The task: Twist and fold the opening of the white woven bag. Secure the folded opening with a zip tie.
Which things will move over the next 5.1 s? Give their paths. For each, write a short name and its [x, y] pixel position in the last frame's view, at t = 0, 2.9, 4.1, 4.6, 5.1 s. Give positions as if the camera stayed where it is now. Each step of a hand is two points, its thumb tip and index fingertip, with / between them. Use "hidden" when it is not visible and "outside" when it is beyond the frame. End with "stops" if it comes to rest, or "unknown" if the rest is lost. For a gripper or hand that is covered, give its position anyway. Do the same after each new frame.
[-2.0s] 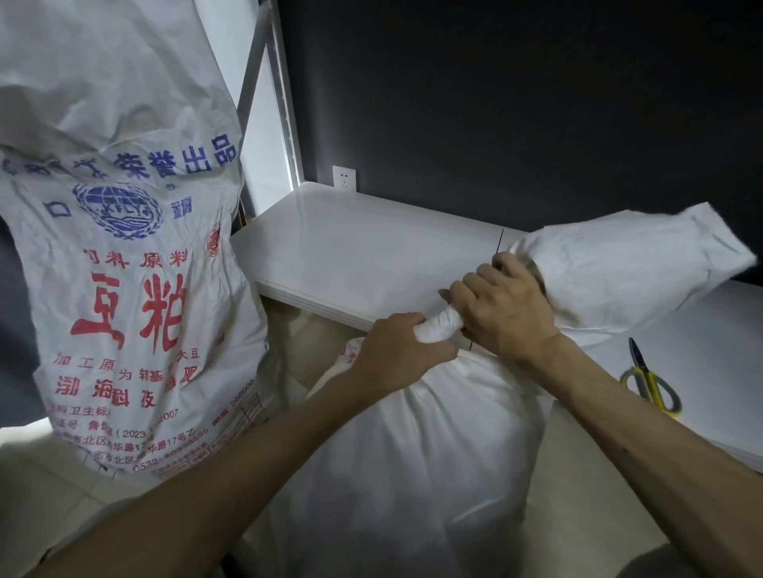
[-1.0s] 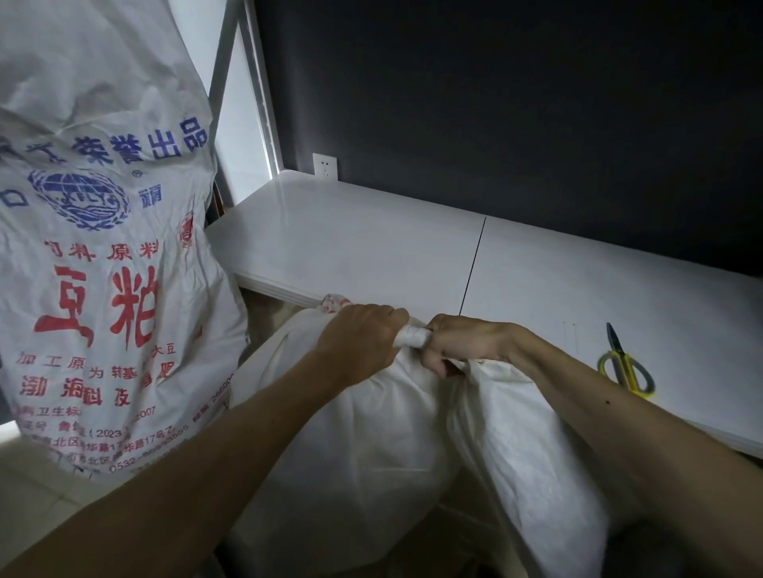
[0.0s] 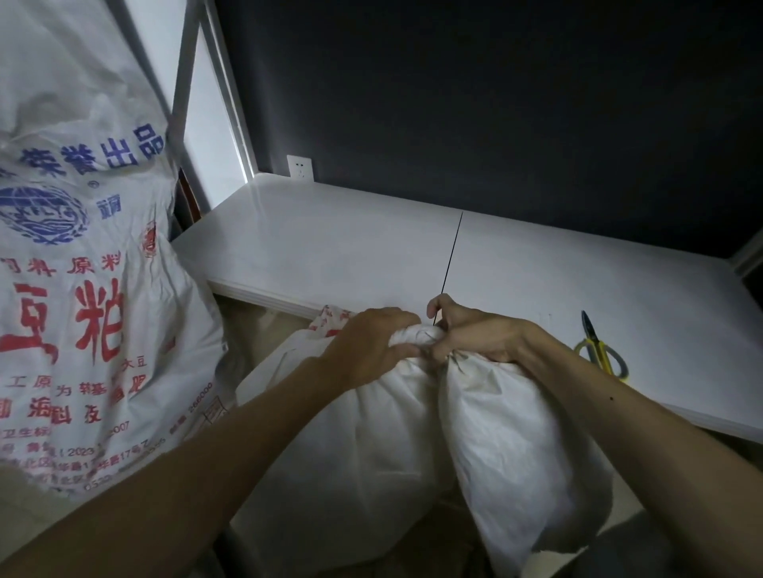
white woven bag: [393, 417] [429, 409] [387, 414] [386, 413] [387, 406]
left hand: [425, 346]/[418, 331] [462, 359]/[456, 340] [420, 350]/[420, 323] [420, 355]/[417, 325] [414, 342]/[414, 318]
right hand: [435, 360]/[424, 322] [528, 334]/[533, 335] [424, 328]/[418, 335] [411, 311]/[413, 345] [423, 332]/[424, 334]

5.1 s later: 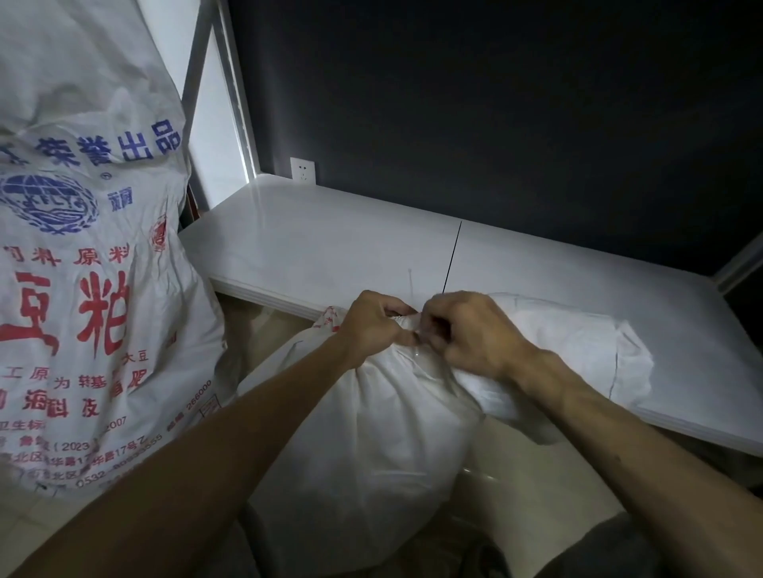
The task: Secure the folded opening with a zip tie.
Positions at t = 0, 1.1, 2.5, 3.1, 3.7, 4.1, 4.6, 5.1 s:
white zip tie: [412, 298] [409, 302] [417, 309] [418, 308] [419, 310] [420, 310] [421, 313] [423, 316]
left hand: [420, 343]/[421, 320] [422, 336]/[418, 318] [411, 314]/[416, 309] [415, 311]/[416, 301] [416, 312]/[418, 303] [417, 312]/[419, 302] [418, 313]/[419, 310] [415, 319]/[423, 315]
right hand: [432, 334]/[433, 335] [425, 335]/[410, 339] [419, 318]/[423, 316] [426, 317]/[421, 318] [432, 320]/[422, 326] [430, 321]/[422, 328] [434, 322]/[423, 325] [438, 329]/[424, 332]

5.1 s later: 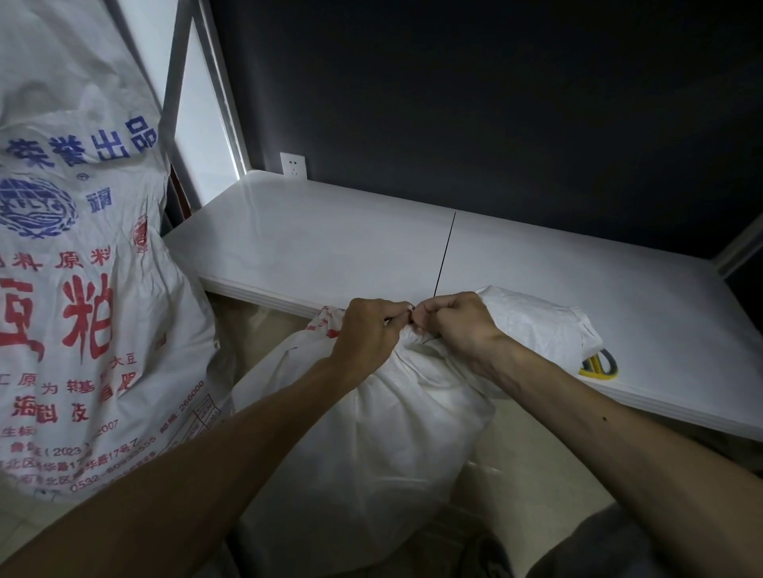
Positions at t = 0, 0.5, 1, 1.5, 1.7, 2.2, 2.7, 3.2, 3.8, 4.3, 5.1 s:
white zip tie: [411, 310] [411, 309] [411, 310] [411, 310] [412, 310] [406, 310] [410, 312] [417, 316] [426, 315] stops
left hand: [404, 313]/[412, 309] [408, 312]/[415, 315] [411, 312]/[417, 318] [405, 315]/[411, 324] [406, 313]/[413, 316] [400, 313]/[413, 308] [401, 316]/[416, 312] [410, 318]/[417, 318] [420, 320]/[424, 315] [426, 317]/[425, 312] [420, 320]/[421, 313]
right hand: [427, 322]/[412, 326] [425, 320]/[414, 326] [424, 319]/[413, 326] [424, 322]/[414, 317] [419, 313]/[448, 300] [405, 311]/[425, 297] [420, 311]/[445, 305] [419, 304]/[418, 311] [418, 301]/[418, 313] [417, 297]/[418, 311] [418, 308]/[425, 311]

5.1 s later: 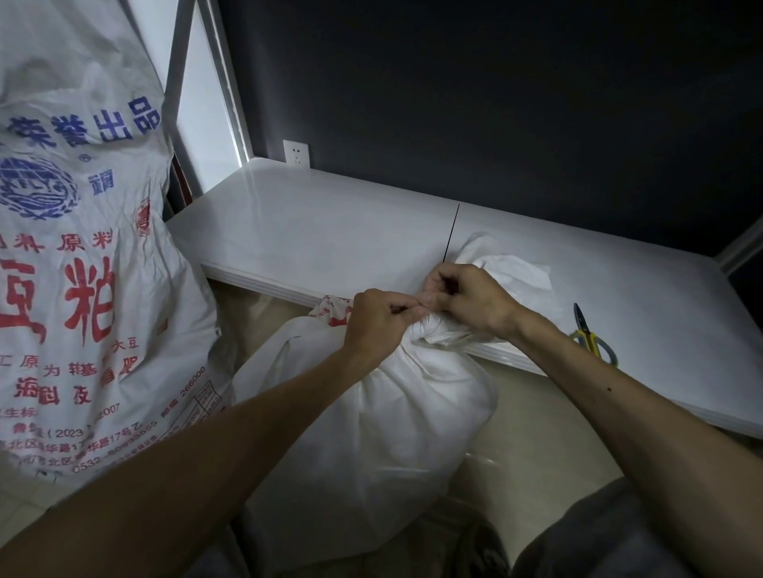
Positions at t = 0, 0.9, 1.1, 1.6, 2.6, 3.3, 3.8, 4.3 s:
white zip tie: [427, 305] [427, 303] [427, 302] [428, 308] [423, 302] [419, 301] [419, 289] [417, 293]
left hand: [423, 309]/[424, 302] [425, 318]/[428, 308] [424, 313]/[422, 306] [425, 318]/[424, 316] [424, 314]/[420, 313] [421, 313]/[416, 308] [410, 299]/[411, 294] [422, 326]/[415, 310]
right hand: [421, 297]/[428, 300] [436, 284]/[433, 297] [433, 277]/[435, 294] [422, 286]/[428, 295] [427, 285]/[424, 298] [420, 279]/[422, 293] [416, 275]/[418, 286] [412, 282]/[413, 289]

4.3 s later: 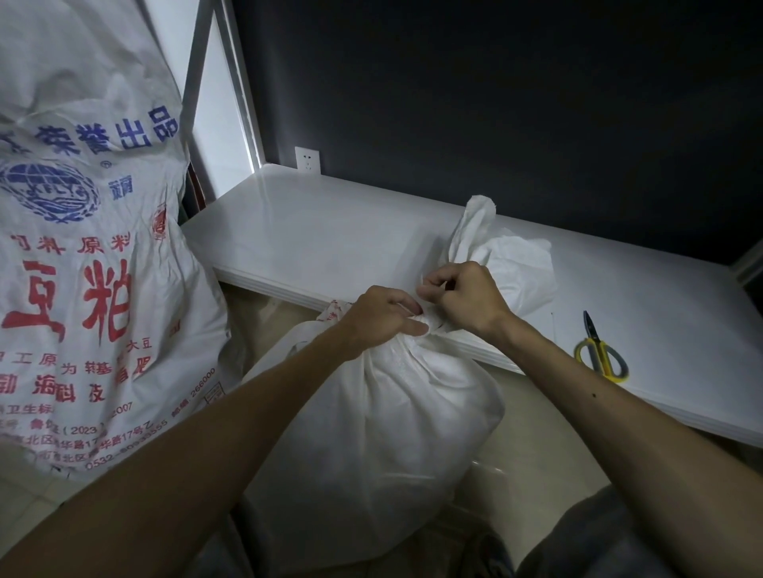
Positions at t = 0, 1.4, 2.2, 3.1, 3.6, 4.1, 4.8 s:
white woven bag: [398, 387] [399, 388] [398, 383] [386, 380] stops
white zip tie: [424, 298] [421, 284] [420, 276] [408, 284] [408, 284] [407, 288] [403, 279]
left hand: [430, 331]/[423, 315] [423, 308]/[420, 300] [412, 296]/[415, 280] [403, 256]/[401, 278] [400, 257]/[397, 280] [398, 278]/[397, 291] [396, 257]/[393, 281]
right hand: [420, 288]/[420, 295] [428, 287]/[427, 302] [422, 285]/[421, 294] [411, 288]/[410, 290] [410, 290]/[413, 289] [413, 296]/[415, 298] [401, 291]/[411, 283]

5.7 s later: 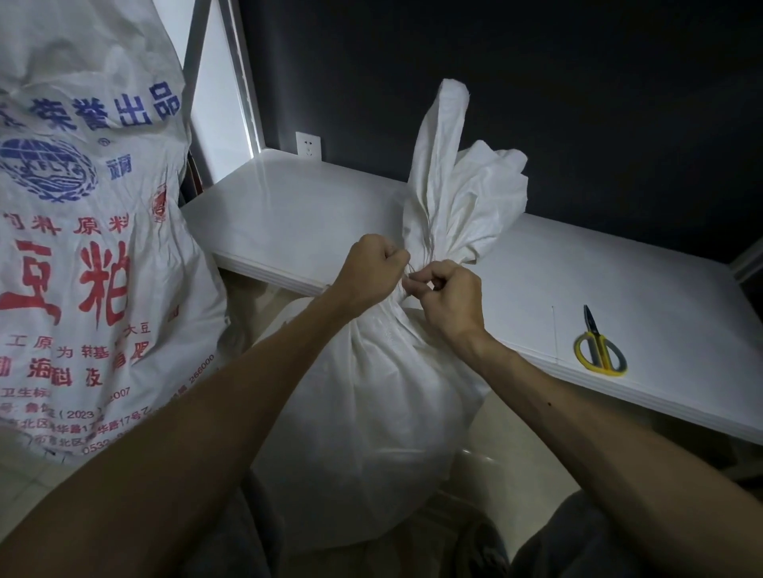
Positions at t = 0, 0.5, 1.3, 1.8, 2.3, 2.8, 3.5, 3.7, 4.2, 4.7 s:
white woven bag: [385, 367] [378, 361] [372, 363] [367, 359] [369, 357] [371, 361] [369, 356] [370, 357] [378, 360] [379, 366]
white zip tie: [408, 271] [405, 264] [403, 264] [394, 263] [397, 261] [398, 261] [393, 261] [395, 260] [402, 263] [406, 266]
left hand: [395, 258]/[393, 274] [392, 238]/[381, 257] [390, 237]/[384, 253] [376, 235]/[374, 251] [379, 235]/[373, 256] [385, 234]/[379, 253] [388, 230]/[375, 252] [391, 231]/[375, 253] [393, 234]/[384, 255] [405, 216]/[391, 240]
right hand: [409, 281]/[409, 282] [410, 263]/[437, 275] [404, 267]/[404, 275] [403, 264]/[400, 272] [402, 261]/[400, 259] [404, 261]/[401, 253] [398, 266]/[398, 265] [398, 261]/[397, 262] [404, 268]/[405, 277] [413, 287]/[413, 293]

